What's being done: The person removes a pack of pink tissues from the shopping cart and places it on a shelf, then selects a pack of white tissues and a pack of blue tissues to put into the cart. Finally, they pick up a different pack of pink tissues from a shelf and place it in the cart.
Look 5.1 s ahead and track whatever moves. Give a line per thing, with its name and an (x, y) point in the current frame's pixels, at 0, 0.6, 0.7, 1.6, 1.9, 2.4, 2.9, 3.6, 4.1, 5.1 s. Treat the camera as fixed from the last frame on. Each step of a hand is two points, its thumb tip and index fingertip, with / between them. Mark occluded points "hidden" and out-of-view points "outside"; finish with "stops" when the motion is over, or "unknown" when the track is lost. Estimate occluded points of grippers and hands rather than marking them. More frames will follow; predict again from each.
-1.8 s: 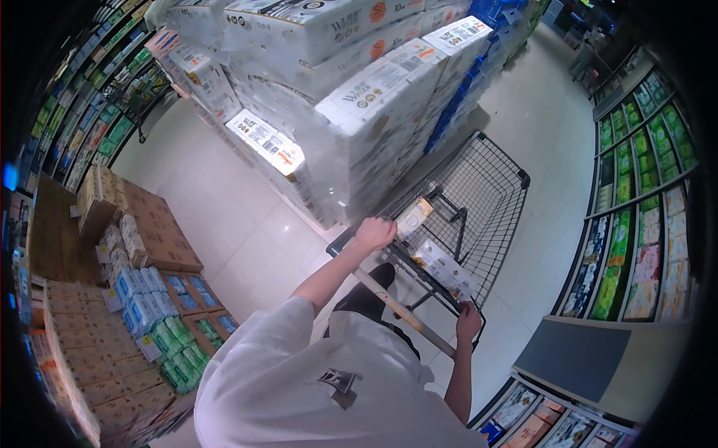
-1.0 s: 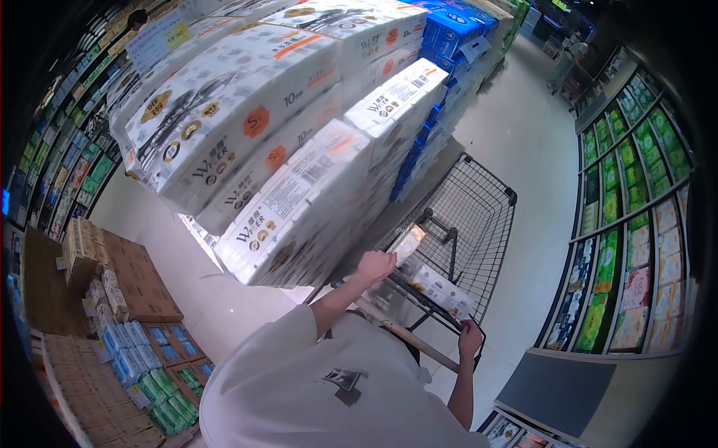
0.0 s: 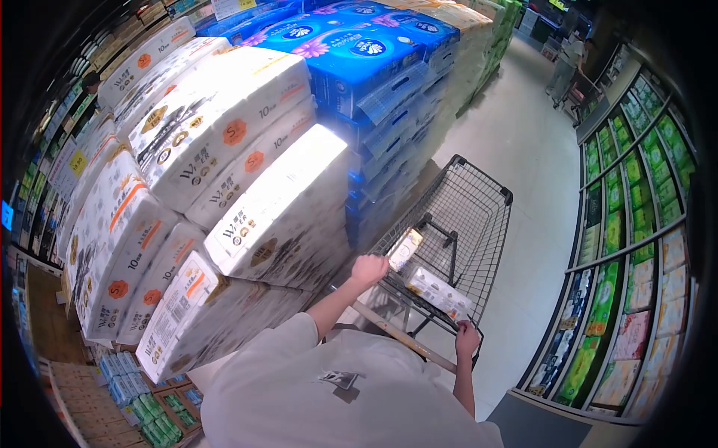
black wire shopping cart: (444, 249) (462, 218) (465, 212) (469, 187) (470, 185) stops
white Wider tissue multipack: (286, 207) (286, 207) (286, 207) (286, 207) (286, 207) (286, 207) (280, 205) (323, 235) (378, 237) (482, 193)
left hand: (388, 260)/(379, 269) (415, 218)/(405, 228) (419, 211)/(410, 221) (427, 180)/(419, 191) (424, 183)/(418, 190) (391, 179)/(404, 178) (301, 239)/(312, 220) (299, 262)/(305, 246) (308, 243)/(324, 233) (452, 154)/(459, 166)
right hand: (463, 327)/(460, 325) (486, 282)/(483, 281) (489, 275)/(487, 275) (496, 241)/(492, 241) (495, 244)/(490, 242) (431, 158)/(425, 148) (308, 192)/(269, 165) (363, 233)/(337, 231) (439, 222)/(416, 192) (514, 201)/(514, 195)

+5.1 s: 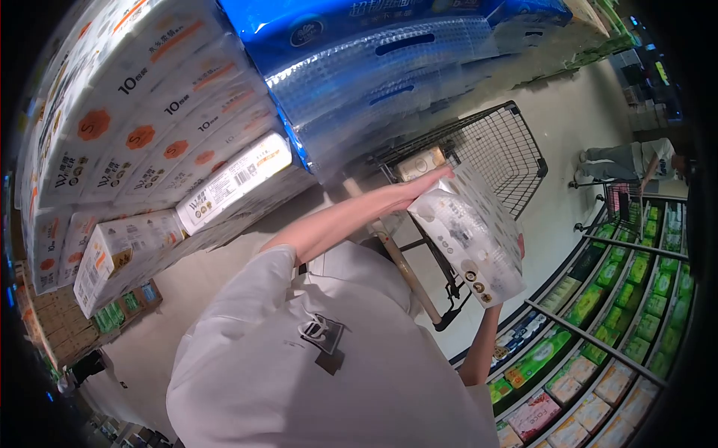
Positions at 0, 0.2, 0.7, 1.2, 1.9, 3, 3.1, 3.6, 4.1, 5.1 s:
white Wider tissue multipack: (469, 235) (472, 231) (462, 227) (461, 218) (464, 202) (476, 217) stops
blue Vinda tissue pack: (359, 25) (359, 25) (359, 25) (359, 25) (359, 25) outside outside (360, 20) (389, 143) (462, 207)
left hand: (457, 174)/(461, 186) (462, 172)/(465, 185) (453, 170)/(463, 182) (460, 188)/(443, 181) (449, 170)/(449, 169) (369, 128)/(390, 123) (409, 178)/(422, 177) (384, 117)/(394, 107) (365, 128)/(392, 133) (459, 161)/(474, 170)
right hand: (501, 263)/(508, 250) (495, 253)/(503, 242) (484, 247)/(490, 238) (475, 231)/(482, 232) (468, 195)/(481, 182) (381, 79)/(393, 47) (380, 81)/(389, 49) (417, 148)/(420, 128) (414, 248)/(416, 253) (505, 250)/(508, 256)

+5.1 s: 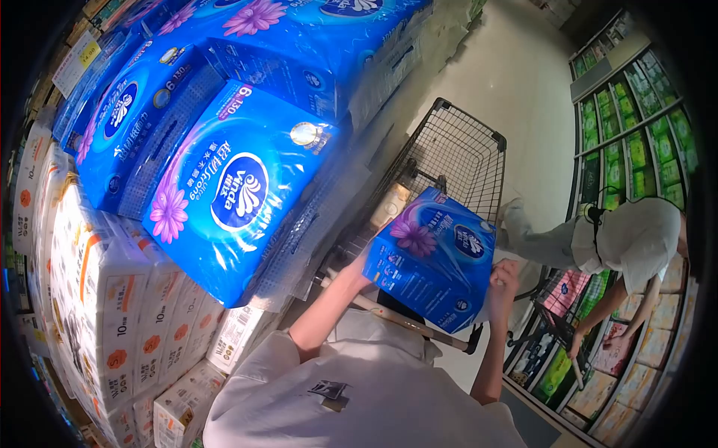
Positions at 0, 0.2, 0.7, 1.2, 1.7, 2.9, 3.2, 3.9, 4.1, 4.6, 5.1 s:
black wire shopping cart: (449, 179) (449, 179) (449, 179) (449, 179) (466, 166) (514, 122) (518, 105) (509, 69) (505, 62) (499, 47) (489, 39)
blue Vinda tissue pack: (432, 258) (451, 224) (466, 212) (459, 198) (428, 1) stops
left hand: (404, 228)/(424, 224) (416, 195)/(431, 192) (439, 195)/(440, 199) (441, 196)/(434, 203) (423, 200)/(417, 197) (447, 159)/(439, 168) (456, 143)/(449, 153) (470, 114)/(465, 124) (473, 107)/(467, 117) (478, 95)/(476, 102) (482, 86)/(482, 94)
right hand: (490, 274)/(494, 280) (498, 238)/(500, 229) (494, 222)/(493, 219) (472, 217)/(475, 217) (476, 215)/(480, 212) (501, 211)/(503, 211) (503, 198)/(511, 194) (518, 152)/(523, 147) (519, 139)/(524, 135) (520, 109)/(522, 103) (515, 89)/(514, 83)

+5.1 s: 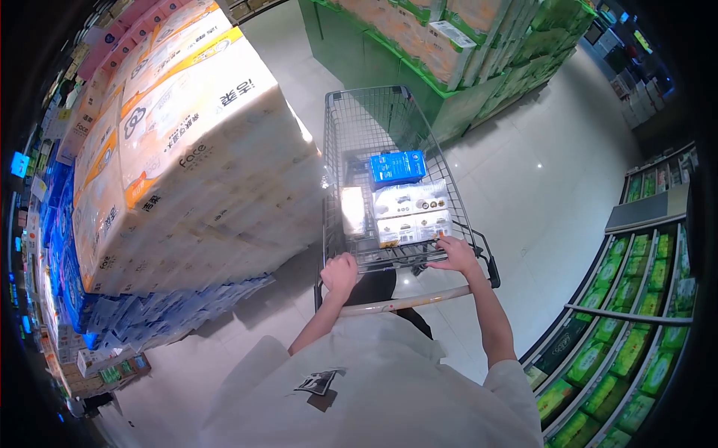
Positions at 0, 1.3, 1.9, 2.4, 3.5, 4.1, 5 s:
black wire shopping cart: (387, 185) (373, 124) (367, 105) (361, 103) (347, 83) stops
orange and cream Face tissue pack: (200, 114) (200, 114) (200, 114) (200, 114) (205, 97) (237, 86) (398, 62)
left hand: (347, 255)/(346, 265) (365, 177)/(365, 187) (353, 153)/(354, 164) (349, 137)/(350, 149) (229, 129)/(229, 147) (258, 130)/(247, 158) (418, 84)/(378, 98)
right hand: (429, 266)/(440, 251) (438, 164)/(442, 152) (421, 131)/(424, 124) (412, 116)/(414, 111) (244, 47)/(232, 56) (275, 34)/(261, 60) (433, 75)/(423, 86)

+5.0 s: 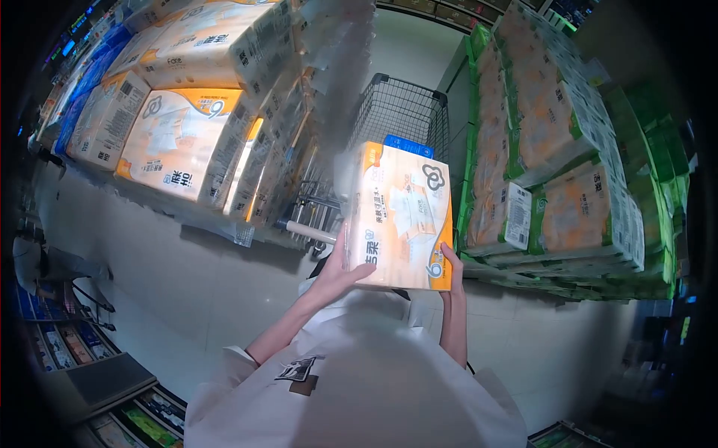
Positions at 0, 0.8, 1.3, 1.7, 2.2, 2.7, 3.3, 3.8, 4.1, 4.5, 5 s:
black wire shopping cart: (398, 129) (398, 129) (398, 129) (398, 129) (402, 133) (399, 145) (399, 127) (400, 97) (402, 78) (406, 60) (418, 39)
orange and cream Face tissue pack: (402, 218) (424, 114) (418, 123) (415, 117) stops
left hand: (375, 268)/(350, 221) (398, 108)/(410, 116) (402, 133)/(394, 127) (385, 141)/(380, 140) (356, 185)/(352, 180) (346, 206)/(343, 203) (348, 184)/(345, 179) (360, 149)/(357, 142) (368, 127)/(364, 118) (377, 99)/(373, 94) (389, 75)/(385, 69)
right hand: (444, 243)/(430, 234) (447, 121)/(436, 122) (425, 134)/(427, 138) (415, 159)/(415, 156) (417, 205)/(419, 194) (415, 232)/(419, 227) (420, 208)/(424, 205) (423, 164)/(432, 159) (423, 140)/(431, 136) (427, 115)/(434, 113) (434, 90)/(439, 88)

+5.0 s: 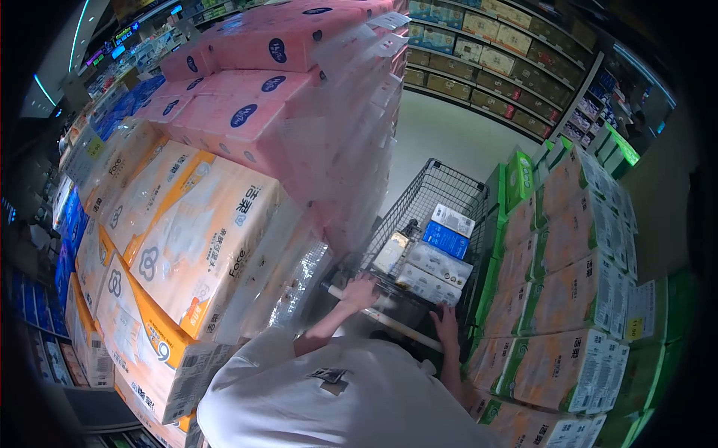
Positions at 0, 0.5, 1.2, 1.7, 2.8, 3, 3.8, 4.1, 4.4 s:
black wire shopping cart: (426, 241) (445, 207) (468, 176) (476, 164) (458, 120) (457, 114) (448, 98) (443, 92) (436, 88)
left hand: (378, 295)/(377, 280) (400, 248)/(397, 239) (419, 191)/(412, 190) (424, 174)/(418, 173) (432, 139)/(429, 142) (434, 133)/(431, 135) (437, 119)/(435, 117) (439, 114)/(435, 112) (440, 110)/(435, 108)
right hand: (432, 313)/(440, 306) (450, 269)/(456, 264) (461, 229)/(470, 221) (464, 217)/(471, 216) (471, 178)/(473, 174) (475, 168)/(476, 164) (481, 136)/(481, 138) (480, 128)/(480, 128) (480, 119)/(479, 119)

